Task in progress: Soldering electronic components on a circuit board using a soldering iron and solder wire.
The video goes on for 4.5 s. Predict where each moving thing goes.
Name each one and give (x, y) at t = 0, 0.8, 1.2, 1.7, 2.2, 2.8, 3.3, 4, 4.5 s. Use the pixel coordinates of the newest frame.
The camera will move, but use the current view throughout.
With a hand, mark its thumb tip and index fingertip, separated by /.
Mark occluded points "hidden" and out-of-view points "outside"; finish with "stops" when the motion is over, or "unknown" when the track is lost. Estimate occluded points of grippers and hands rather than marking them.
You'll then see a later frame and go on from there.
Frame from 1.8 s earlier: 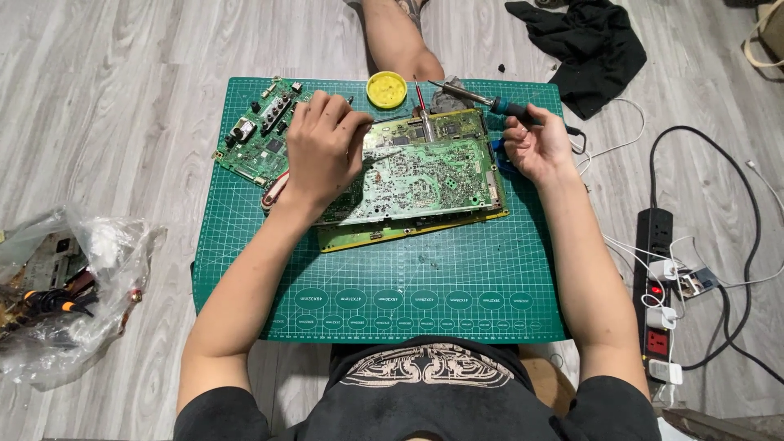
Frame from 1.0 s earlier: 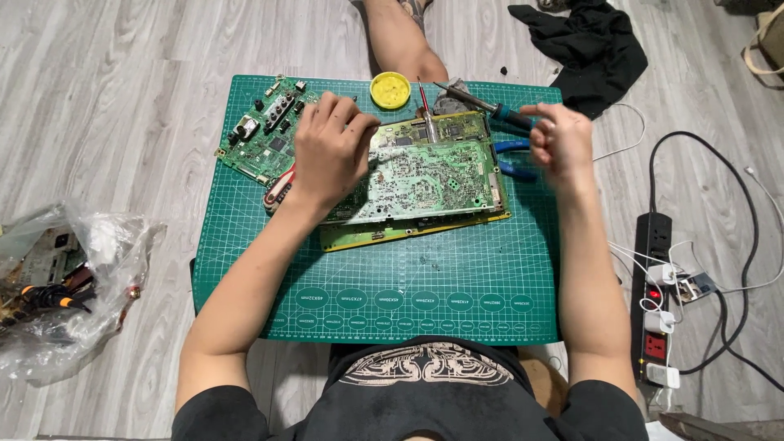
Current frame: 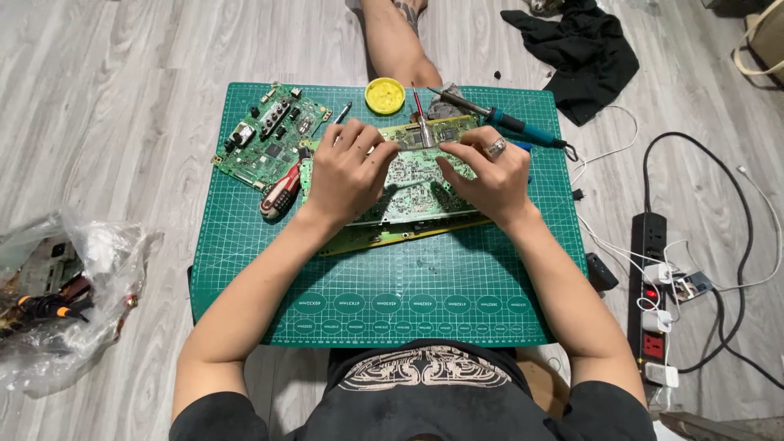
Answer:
metal tweezers: (408, 149) (408, 147) (399, 166) (400, 174) (402, 178) hidden hidden hidden hidden
left hand: (395, 139)/(393, 145) (396, 143)/(393, 146) (392, 158)/(385, 160) (389, 172)/(384, 166) (389, 178)/(386, 169) (427, 177)/(423, 172) (423, 176)/(414, 182) (403, 171)/(405, 176) (406, 166)/(403, 178)
right hand: (440, 147)/(445, 143) (450, 144)/(448, 148) (454, 142)/(449, 148) (448, 151)/(446, 159) (436, 169)/(436, 177) (429, 181)/(430, 189) (427, 184)/(434, 193) (426, 185)/(422, 184) (427, 180)/(425, 183)

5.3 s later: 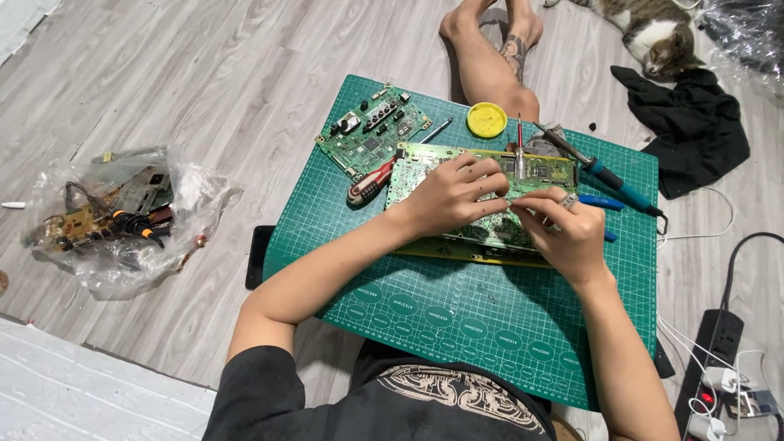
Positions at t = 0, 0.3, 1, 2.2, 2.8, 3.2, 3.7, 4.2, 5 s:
left hand: (516, 196)/(502, 201) (519, 211)/(505, 207) (523, 210)/(511, 208) (505, 195)/(512, 193) (513, 206)/(506, 202) (518, 197)/(525, 195) (518, 213)/(511, 203) (514, 208)/(504, 202) (514, 197)/(506, 198)

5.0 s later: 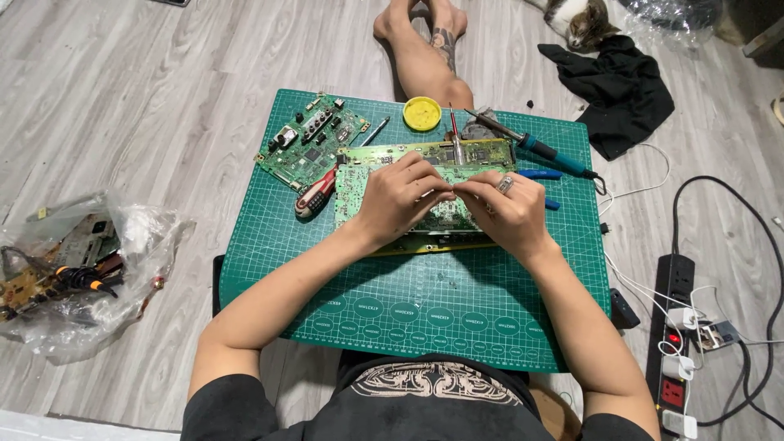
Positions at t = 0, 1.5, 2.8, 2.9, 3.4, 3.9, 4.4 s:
left hand: (451, 186)/(445, 189) (452, 176)/(459, 181) (441, 164)/(442, 173) (442, 164)/(444, 170) (454, 183)/(450, 177) (451, 180)/(453, 167) (452, 184)/(456, 169)

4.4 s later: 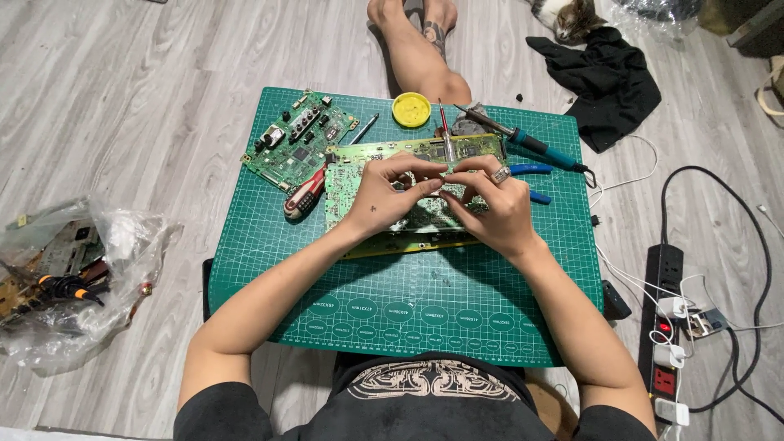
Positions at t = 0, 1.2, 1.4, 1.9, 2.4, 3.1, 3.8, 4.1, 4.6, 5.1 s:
metal tweezers: (428, 194) (409, 190) (407, 190) (405, 191) stops
left hand: (443, 183)/(446, 168) (442, 187)/(443, 147) (440, 188)/(439, 144) (439, 187)/(436, 146) (438, 198)/(437, 153) (437, 200)/(440, 151) (445, 196)/(449, 156) (446, 194)/(449, 159) (447, 193)/(450, 162) (446, 195)/(449, 167)

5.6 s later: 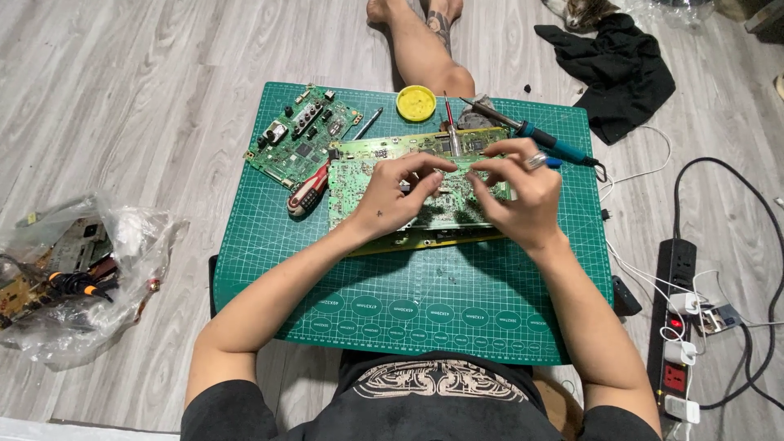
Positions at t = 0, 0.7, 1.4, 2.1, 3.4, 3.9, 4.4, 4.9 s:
teal-handled soldering iron: (528, 130) (528, 130) (528, 130) (528, 128) (574, 127) (561, 139) stops
metal tweezers: (408, 191) (430, 189) (421, 187) hidden (420, 189) (424, 189) (418, 179) (417, 179)
left hand: (443, 178)/(457, 166) (433, 169)/(452, 150) (416, 156)/(428, 128) (449, 208)/(472, 215) (411, 176)/(404, 165) (416, 185)/(403, 177) (410, 178)/(402, 169) (407, 178)/(399, 170)
right hand: (474, 168)/(474, 167) (516, 142)/(517, 140) (531, 135)/(531, 134) (551, 160)/(554, 136) (579, 139)/(574, 120) (579, 133)/(560, 121) (576, 136)/(553, 125) (575, 131)/(551, 123)

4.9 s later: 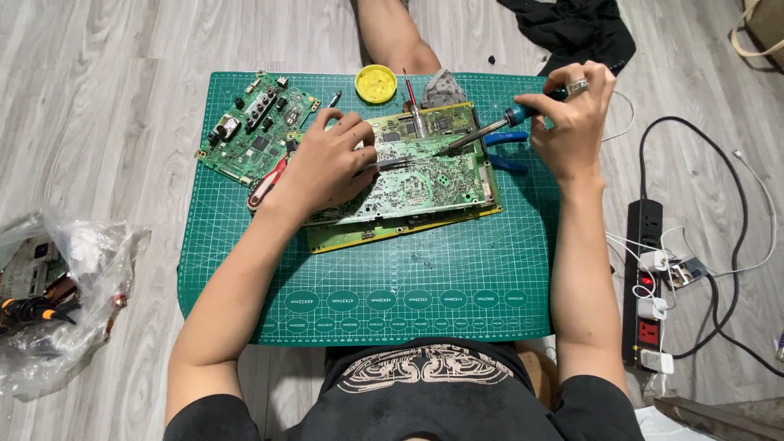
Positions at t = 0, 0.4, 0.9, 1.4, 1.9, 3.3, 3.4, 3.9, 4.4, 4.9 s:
teal-handled soldering iron: (523, 111) (522, 108) (511, 118) (518, 110) (505, 111) (523, 99) (521, 99) (514, 101) stops
metal tweezers: (383, 164) (383, 160) (376, 148) (385, 146) (380, 148) (350, 107) (349, 104) (343, 99) stops
left hand: (374, 165)/(364, 156) (373, 163)/(367, 154) (366, 149)/(374, 128) (365, 153)/(388, 130) (356, 150)/(385, 139) (330, 104)/(352, 85) (323, 98)/(343, 79) (328, 89)/(339, 80) (316, 92)/(328, 76) (318, 92)/(329, 75)
right hand: (542, 103)/(517, 95) (537, 113)/(524, 98) (523, 124)/(511, 107) (528, 102)/(515, 92) (522, 114)/(515, 93) (527, 89)/(533, 69) (525, 91)/(532, 70) stops

